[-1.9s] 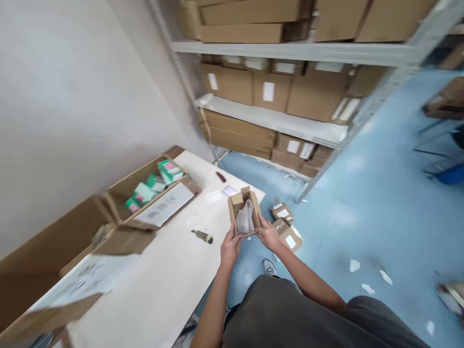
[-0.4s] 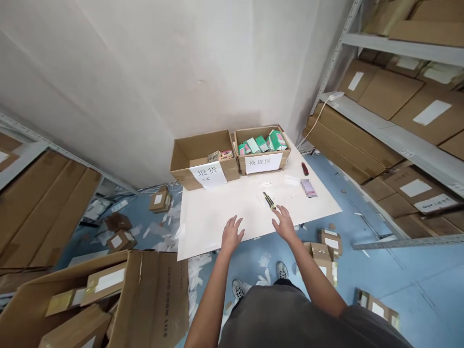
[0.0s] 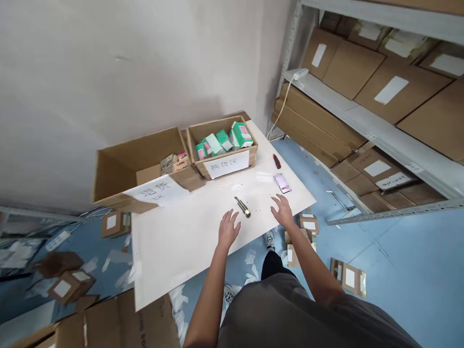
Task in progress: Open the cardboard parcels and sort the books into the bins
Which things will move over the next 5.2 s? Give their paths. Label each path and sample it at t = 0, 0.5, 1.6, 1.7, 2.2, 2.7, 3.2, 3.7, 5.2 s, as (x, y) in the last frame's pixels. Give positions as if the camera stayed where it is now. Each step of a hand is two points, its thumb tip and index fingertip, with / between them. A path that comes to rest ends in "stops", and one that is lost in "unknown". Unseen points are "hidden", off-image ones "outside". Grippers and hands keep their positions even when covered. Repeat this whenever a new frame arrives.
left hand: (238, 223)/(238, 213) (269, 187)/(270, 182) (235, 208)/(234, 201) (211, 232)/(209, 223) outside outside outside unknown
right hand: (272, 207)/(271, 198) (284, 177)/(287, 172) (255, 192)/(254, 182) (233, 213)/(228, 201) outside outside outside outside outside

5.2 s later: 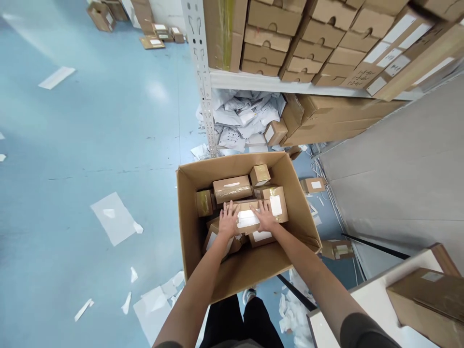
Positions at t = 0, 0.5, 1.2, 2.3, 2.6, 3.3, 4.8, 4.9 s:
taped cardboard parcel with white label: (246, 217) (249, 233) outside outside outside outside outside outside
left hand: (239, 232)/(239, 206) (238, 259)/(250, 232) outside outside outside outside outside outside
right hand: (259, 232)/(250, 205) (270, 262)/(263, 226) outside outside outside outside outside outside

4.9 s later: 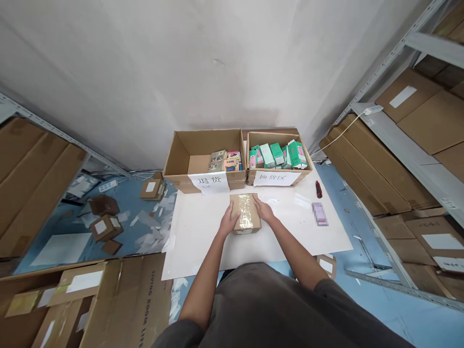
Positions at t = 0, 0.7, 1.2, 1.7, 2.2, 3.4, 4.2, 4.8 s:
taped cardboard parcel with white label: (246, 213) (241, 217) (237, 211) (239, 213) (241, 218) stops
yellow and black utility knife: (273, 221) (273, 221) (273, 221) (271, 219) (273, 216) hidden (260, 243) (267, 219)
left hand: (239, 212)/(232, 200) (233, 210)/(221, 199) (232, 219)/(223, 200) (232, 229)/(229, 202) (237, 235)/(233, 207) (237, 234)/(234, 206) (234, 235)/(234, 206) (238, 242)/(237, 218)
right hand: (255, 202)/(254, 194) (253, 205)/(259, 195) (251, 216)/(253, 204) (277, 224)/(277, 216) (276, 221)/(277, 216) unknown

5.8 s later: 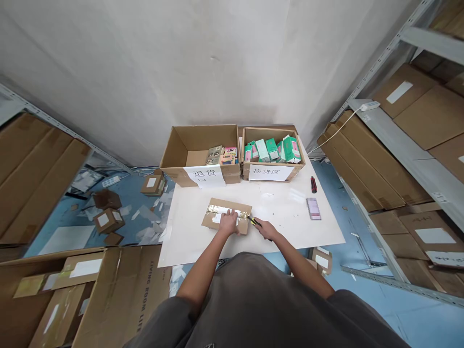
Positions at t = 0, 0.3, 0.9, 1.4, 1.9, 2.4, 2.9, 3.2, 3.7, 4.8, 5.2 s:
yellow and black utility knife: (258, 226) (258, 232) (254, 234) (258, 230) (259, 234) (253, 229) (254, 226) (267, 215) (254, 227) (252, 205) (249, 194)
left hand: (238, 235)/(238, 216) (239, 236)/(238, 215) (237, 237)/(238, 217) (238, 237)/(238, 217) (238, 223)/(237, 208) (236, 214)/(235, 202) (235, 213)/(235, 203) (235, 213)/(235, 203) (235, 214)/(235, 204) (223, 211)/(218, 205) (219, 226)/(220, 211)
right hand: (256, 225)/(253, 219) (254, 229)/(252, 224) (253, 233)/(252, 226) (252, 224)/(254, 229) (257, 228)/(258, 235) (252, 230)/(253, 226) (251, 227)/(253, 223) (265, 220)/(269, 216) (243, 227)/(252, 223) (241, 210)/(251, 205) (240, 198)/(248, 194)

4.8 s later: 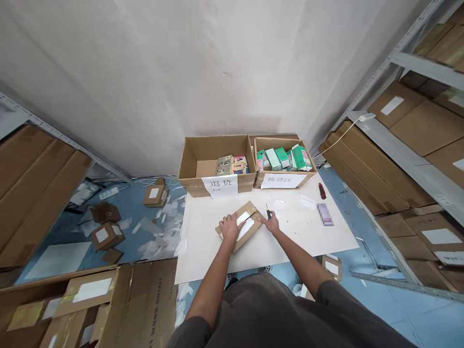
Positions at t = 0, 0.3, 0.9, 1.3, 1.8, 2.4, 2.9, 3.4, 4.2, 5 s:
taped cardboard parcel with white label: (241, 225) (255, 227) (246, 224) (232, 226) stops
yellow and black utility knife: (269, 214) (267, 202) (273, 226) (260, 213) (260, 227) (259, 230) (260, 244) (264, 250) (265, 243) (288, 230)
left hand: (242, 220)/(236, 214) (239, 236)/(239, 221) (246, 248)/(253, 231) (245, 246)/(244, 226) (247, 245)/(244, 225) (246, 245)/(244, 227) (245, 244)/(244, 225) (246, 242)/(243, 225) (244, 229)/(241, 210) (243, 224)/(241, 211)
right hand: (260, 219)/(267, 213) (258, 207)/(264, 202) (262, 228)/(272, 223) (255, 216)/(257, 215) (259, 229)/(263, 230) (258, 230)/(263, 235) (257, 233)/(259, 242) (259, 240)/(262, 250) (265, 235)/(262, 243) (282, 232)/(285, 230)

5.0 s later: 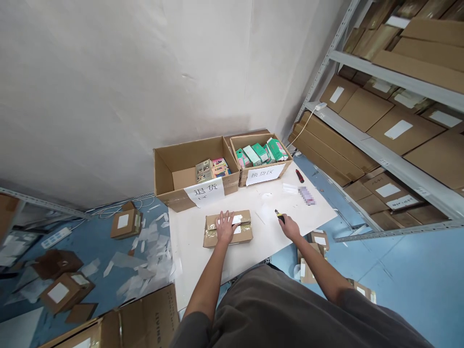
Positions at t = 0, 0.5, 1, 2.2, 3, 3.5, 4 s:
taped cardboard parcel with white label: (228, 228) (233, 232) (246, 232) (242, 225) (246, 225) stops
yellow and black utility knife: (281, 217) (260, 218) hidden (259, 236) (243, 211) (246, 219) (266, 241)
left hand: (238, 223)/(234, 212) (237, 230)/(230, 221) (248, 241)/(229, 226) (235, 239)/(231, 234) (248, 235)/(238, 210) stops
right hand: (276, 220)/(278, 218) (250, 220)/(258, 216) unknown

